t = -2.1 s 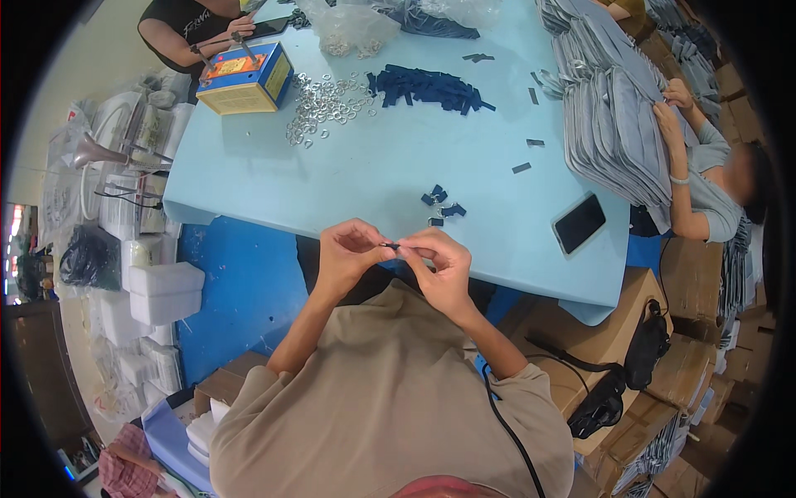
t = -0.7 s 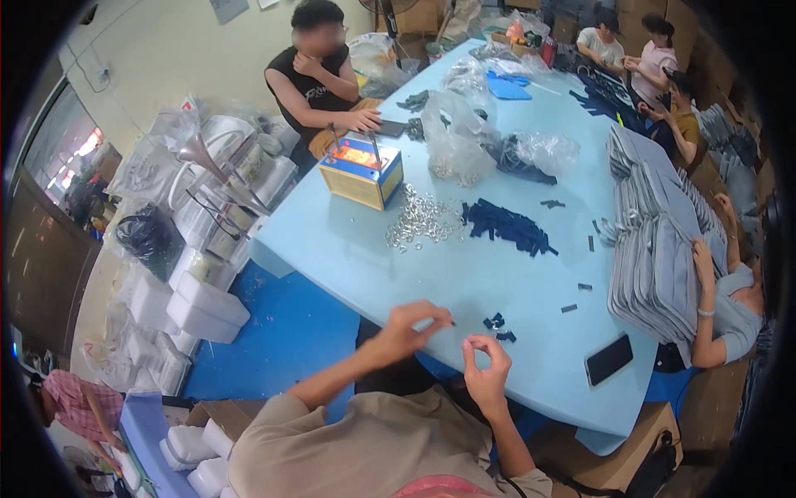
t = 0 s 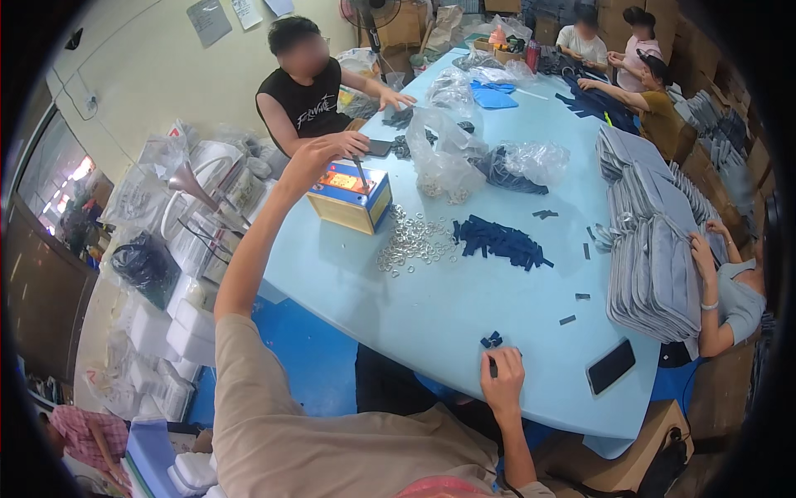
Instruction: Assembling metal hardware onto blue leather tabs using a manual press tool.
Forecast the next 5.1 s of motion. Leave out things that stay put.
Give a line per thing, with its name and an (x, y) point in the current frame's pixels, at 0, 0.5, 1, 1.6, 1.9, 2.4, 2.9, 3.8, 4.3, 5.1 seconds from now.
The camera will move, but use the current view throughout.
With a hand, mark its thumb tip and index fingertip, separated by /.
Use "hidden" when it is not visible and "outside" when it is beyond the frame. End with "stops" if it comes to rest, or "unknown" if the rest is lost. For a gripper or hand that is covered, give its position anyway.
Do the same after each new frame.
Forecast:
folded blue tab with metal ring: hidden hidden hidden hidden (425, 288) (461, 356) (457, 361) (484, 358) stops
left hand: (341, 160)/(342, 153) (342, 158)/(345, 152) (341, 157)/(344, 151) (359, 184)/(359, 181) (419, 288)/(416, 280) (456, 355)/(453, 345) (450, 360)/(449, 355) (434, 309)/(438, 302) (307, 199)/(303, 197) (311, 204)/(313, 201)
right hand: (487, 356)/(490, 355) (488, 356)/(491, 355) (488, 355)/(490, 354) (488, 357)/(491, 357) (474, 352)/(480, 351) (466, 365)/(473, 355) (462, 367)/(465, 360) (490, 360)/(493, 357) (513, 363)/(518, 360) (401, 224)/(405, 215)

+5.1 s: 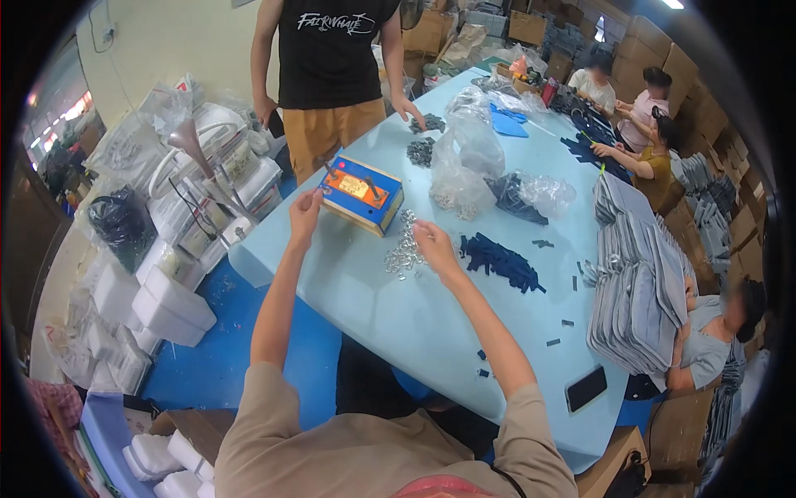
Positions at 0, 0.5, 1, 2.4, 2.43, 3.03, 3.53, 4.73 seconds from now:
blue and yellow heat tool box with metal prongs: (361, 195) (361, 198) (352, 207) (339, 220) stops
small silver D-ring: hidden hidden hidden hidden hidden hidden (489, 268) (504, 291)
left hand: (321, 191)/(322, 189) (319, 199)/(320, 194) (309, 216)/(311, 208) (411, 277)/(411, 266) (411, 275)/(410, 265) (477, 259)/(475, 255) (499, 272)/(499, 263) (503, 287)/(507, 286)
right hand: (415, 229)/(417, 222) (394, 202)/(403, 197) (369, 223)/(400, 194) (488, 300)/(497, 288) (492, 304)/(500, 291) (514, 293)/(517, 286) (523, 297)/(527, 287) (514, 299)/(512, 292)

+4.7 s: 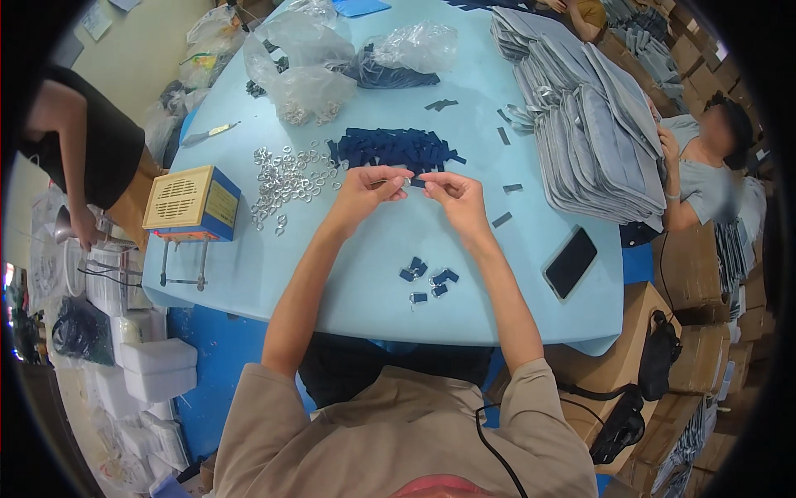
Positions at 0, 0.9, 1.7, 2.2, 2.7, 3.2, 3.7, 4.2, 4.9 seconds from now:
dark blue tab: (417, 182) (413, 180) (425, 186) (412, 185) (391, 196) (322, 265) (189, 290) (193, 276) (193, 276)
small silver D-ring: (407, 182) (407, 179) (422, 188) hidden hidden hidden hidden hidden hidden
left hand: (402, 179)/(409, 175) (403, 170)/(415, 171) (418, 185)/(416, 180) (407, 189)/(408, 183) (387, 204)/(386, 194) (312, 275)/(309, 266) (186, 299)/(184, 297) (191, 281)/(189, 284) (192, 281)/(189, 289)
right hand: (427, 186)/(421, 179) (423, 184)/(425, 177) (426, 185)/(430, 176) (417, 189)/(417, 181) (402, 197)/(401, 187) (382, 222)/(383, 220) (400, 198)/(400, 198) (399, 199)/(399, 199) (395, 205)/(396, 203)

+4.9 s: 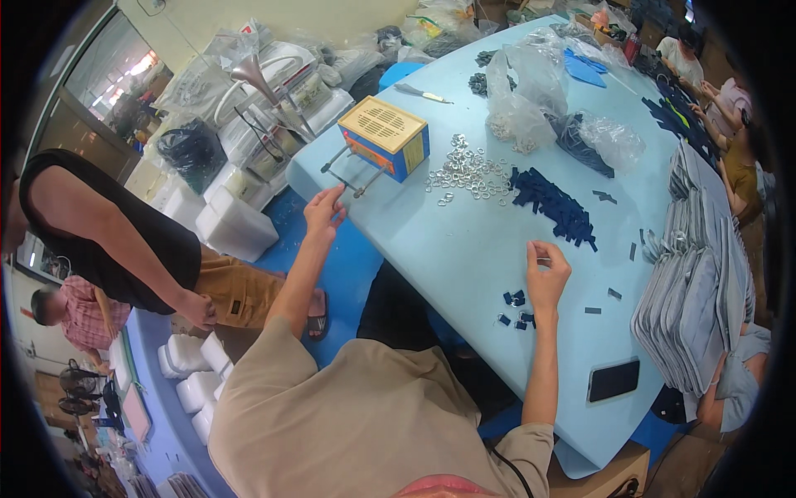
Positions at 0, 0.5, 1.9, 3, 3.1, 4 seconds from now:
dark blue tab: (343, 184) (384, 234) (502, 292) (546, 298) stops
small silver D-ring: hidden hidden (505, 295) (548, 302) stops
small silver D-ring: hidden hidden hidden (441, 197) (438, 198) (468, 239)
left hand: (342, 186)/(334, 190) (376, 237)/(362, 242) (461, 249)/(460, 244) (436, 198)/(436, 192) (435, 201)/(434, 194) (468, 241)/(469, 238)
right hand: (533, 245)/(534, 244) (504, 251)/(505, 248) (506, 290)/(512, 285) (594, 303)/(603, 296) (592, 306)/(600, 299) (588, 306)/(598, 301)

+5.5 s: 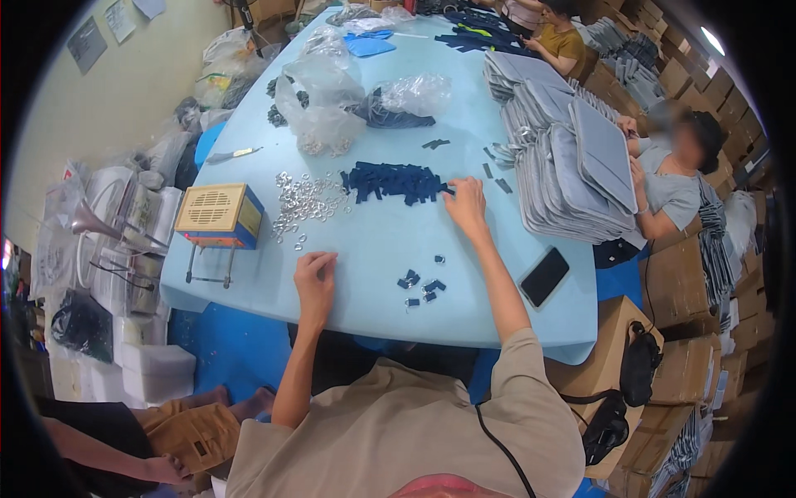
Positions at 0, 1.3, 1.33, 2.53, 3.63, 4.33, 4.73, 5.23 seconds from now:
dark blue tab: (449, 190) (376, 258) (376, 260) (372, 259) (370, 265) (364, 276) (238, 297) (212, 282)
small silver D-ring: (335, 256) (367, 264) (367, 265) (365, 264) (361, 270) hidden hidden hidden
left hand: (330, 261)/(333, 253) (363, 262)/(366, 258) (363, 262)/(367, 258) (367, 265)/(364, 262) (363, 273)/(359, 268) (360, 280)/(359, 273) (242, 300)/(238, 304) (213, 284)/(210, 293)
right hand: (450, 191)/(452, 186) (385, 256)/(379, 250) (385, 258)/(378, 252) (377, 265)/(371, 258) (374, 268)/(369, 259) (371, 276)/(368, 265) (377, 264)/(375, 256) (377, 260)/(376, 255)

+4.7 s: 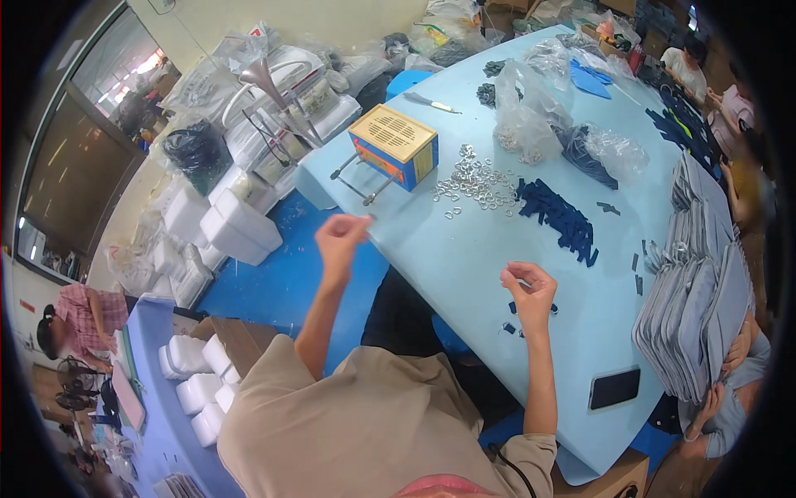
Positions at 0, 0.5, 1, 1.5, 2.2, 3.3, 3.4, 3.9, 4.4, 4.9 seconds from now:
dark blue tab: (372, 218) (352, 191) (353, 192) (356, 193) (405, 255) (521, 294) stops
left hand: (369, 223)/(363, 225) (350, 194)/(341, 199) (351, 192)/(341, 200) (353, 192)/(337, 205) (394, 254)/(366, 263) (395, 218)/(394, 211) (381, 193)/(382, 184) (366, 127)/(363, 126) (392, 112)/(394, 110) (479, 189)/(484, 174)

